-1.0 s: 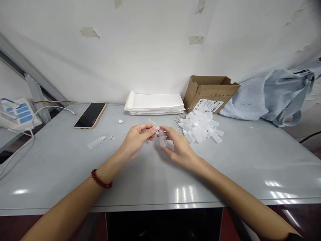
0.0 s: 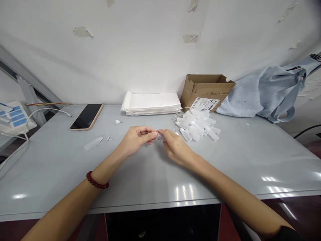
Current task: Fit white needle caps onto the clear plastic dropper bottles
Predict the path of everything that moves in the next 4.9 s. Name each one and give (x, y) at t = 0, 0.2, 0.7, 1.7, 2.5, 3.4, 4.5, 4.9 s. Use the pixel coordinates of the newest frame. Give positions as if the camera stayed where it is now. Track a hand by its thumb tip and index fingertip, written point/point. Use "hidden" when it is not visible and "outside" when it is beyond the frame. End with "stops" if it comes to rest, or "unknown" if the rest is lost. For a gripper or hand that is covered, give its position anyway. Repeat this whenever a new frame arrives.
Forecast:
left hand: (158, 133)/(158, 137) (160, 137)/(160, 135) (159, 134)/(158, 133) (159, 137)/(159, 137) (160, 137)/(159, 141) (162, 141)/(162, 142) (119, 124)/(124, 122) (121, 123)/(121, 120)
right hand: (168, 143)/(155, 134) (166, 144)/(157, 134) (164, 145)/(158, 136) (165, 144)/(158, 134) (167, 144)/(157, 137) (168, 148)/(161, 137) (201, 117)/(202, 114) (186, 119)/(186, 114)

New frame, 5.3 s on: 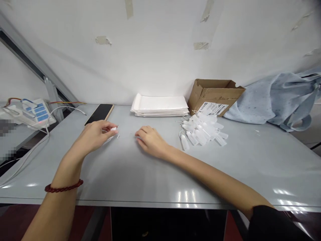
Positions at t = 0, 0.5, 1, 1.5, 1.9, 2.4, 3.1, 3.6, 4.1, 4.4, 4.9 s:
clear plastic dropper bottle: hidden hidden (131, 141) (161, 142) (167, 143) (165, 140) (168, 136) (167, 136) (164, 140) (165, 138) (166, 137)
white needle cap: (114, 129) (108, 137) (133, 133) (159, 133) (158, 136) (155, 135) (153, 135) (151, 135) (149, 137) (150, 138) (147, 137)
left hand: (119, 129)/(116, 128) (113, 138)/(112, 135) (140, 137)/(138, 132) (163, 135)/(162, 134) (163, 137)/(161, 134) (161, 136)/(159, 134) (158, 137)/(156, 135) (157, 138)/(155, 136) (158, 137)/(158, 137) (160, 138)/(159, 137) (154, 129)/(154, 137)
right hand: (141, 140)/(139, 139) (117, 138)/(113, 137) (148, 137)/(145, 131) (164, 136)/(160, 131) (160, 142)/(161, 132) (161, 146)/(159, 131) (162, 142)/(162, 132) (161, 140)/(159, 140) (158, 145)/(154, 139) (160, 142)/(157, 137) (160, 140)/(162, 136)

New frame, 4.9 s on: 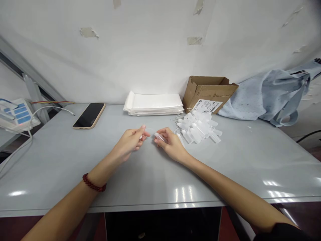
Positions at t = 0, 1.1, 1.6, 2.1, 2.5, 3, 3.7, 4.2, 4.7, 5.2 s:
clear plastic dropper bottle: (160, 137) (162, 137) (162, 136) (162, 136) (161, 142) (163, 139) (158, 141) (158, 144) (160, 145) (161, 145)
white needle cap: (141, 137) hidden hidden hidden (149, 133) (146, 131) (154, 138) (154, 141) (156, 143) (156, 143)
left hand: (149, 128)/(150, 136) (152, 129)/(152, 136) (152, 128)/(149, 137) (152, 129)/(151, 135) (152, 130)/(151, 137) (149, 126)/(147, 133) (160, 139)/(159, 138) (160, 146)/(155, 142) (157, 141)/(157, 143) (158, 142)/(157, 138)
right hand: (155, 140)/(157, 135) (157, 136)/(159, 136) (158, 137)/(158, 139) (159, 139)/(160, 133) (157, 145)/(151, 138) (159, 142)/(158, 138) (157, 145)/(156, 142) (156, 146)/(158, 144) (156, 149)/(158, 148) (154, 151)/(157, 150)

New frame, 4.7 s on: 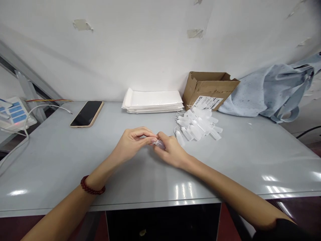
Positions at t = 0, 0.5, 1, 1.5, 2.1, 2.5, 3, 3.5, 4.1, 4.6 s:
clear plastic dropper bottle: (160, 143) (161, 143) (157, 143) (157, 143) (158, 143) (162, 143) (162, 145) (165, 149) (174, 139) (178, 152)
white needle cap: (155, 141) (156, 141) (154, 141) (155, 142) (155, 142) (157, 142) (158, 144) (160, 147) (170, 136) (172, 149)
left hand: (157, 139)/(157, 141) (157, 140)/(157, 136) (157, 138)/(150, 148) (157, 137)/(152, 146) (158, 139)/(151, 149) (159, 141)/(159, 144) (160, 144)/(160, 148) (159, 147)/(164, 148) (158, 138)/(160, 143) (159, 147)/(160, 156)
right hand: (155, 147)/(158, 146) (154, 149)/(157, 148) (157, 147)/(155, 144) (158, 147)/(157, 143) (158, 147)/(156, 142) (157, 147)/(158, 147) (159, 149)/(160, 146) (156, 160)/(163, 154) (163, 139)/(166, 144) (163, 154)/(166, 154)

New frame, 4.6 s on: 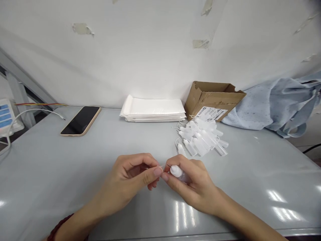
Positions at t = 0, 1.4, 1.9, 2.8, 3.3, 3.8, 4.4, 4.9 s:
clear plastic dropper bottle: (182, 175) (189, 176) (189, 177) (187, 176) (178, 174) (176, 175) (176, 175) (178, 173)
white needle cap: (175, 171) (186, 168) (187, 169) (182, 168) (173, 171) stops
left hand: (160, 168)/(160, 180) (165, 175)/(161, 189) (166, 176)/(161, 190) (158, 165)/(164, 172) (153, 164)/(164, 161) (155, 167)/(167, 165) (155, 168)/(169, 167) (154, 169)/(169, 169)
right hand: (164, 177)/(167, 178) (167, 184)/(180, 181) (167, 185)/(181, 182) (169, 188)/(175, 172) (166, 177)/(169, 174) (164, 180)/(167, 177) (164, 179)/(166, 176) (164, 177)/(166, 177)

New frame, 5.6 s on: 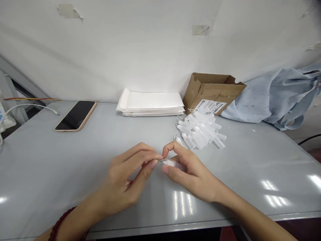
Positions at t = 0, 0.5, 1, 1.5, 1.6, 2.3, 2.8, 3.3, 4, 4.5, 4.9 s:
clear plastic dropper bottle: (176, 165) (176, 167) (176, 167) (162, 156) (149, 141) (124, 151) (124, 151) (124, 151) (124, 151) hidden hidden
white needle cap: (169, 163) (168, 164) (168, 164) (150, 148) (138, 136) (118, 146) (118, 146) (118, 146) (118, 146) hidden hidden
clear dropper bottle with white needle cap: (180, 142) (180, 142) (180, 142) (180, 142) (180, 142) (180, 142) (180, 142) (174, 146) (168, 149) (165, 164) (161, 173)
left hand: (153, 161)/(167, 159) (153, 159)/(158, 165) (155, 160)/(160, 166) (139, 140)/(140, 148) (130, 132)/(130, 140) (165, 162)/(156, 178) (161, 159)/(156, 179) (156, 150)/(157, 166) (154, 146)/(155, 142) (152, 150)/(158, 147) (148, 150)/(155, 151)
right hand: (162, 168)/(164, 161) (160, 171)/(163, 162) (161, 170)/(163, 162) (157, 166)/(163, 149) (158, 163)/(163, 145) (157, 162)/(158, 146) (156, 162)/(157, 147) (159, 152)/(164, 143) (162, 150)/(169, 150) (157, 161)/(165, 160) (156, 176)/(158, 175)

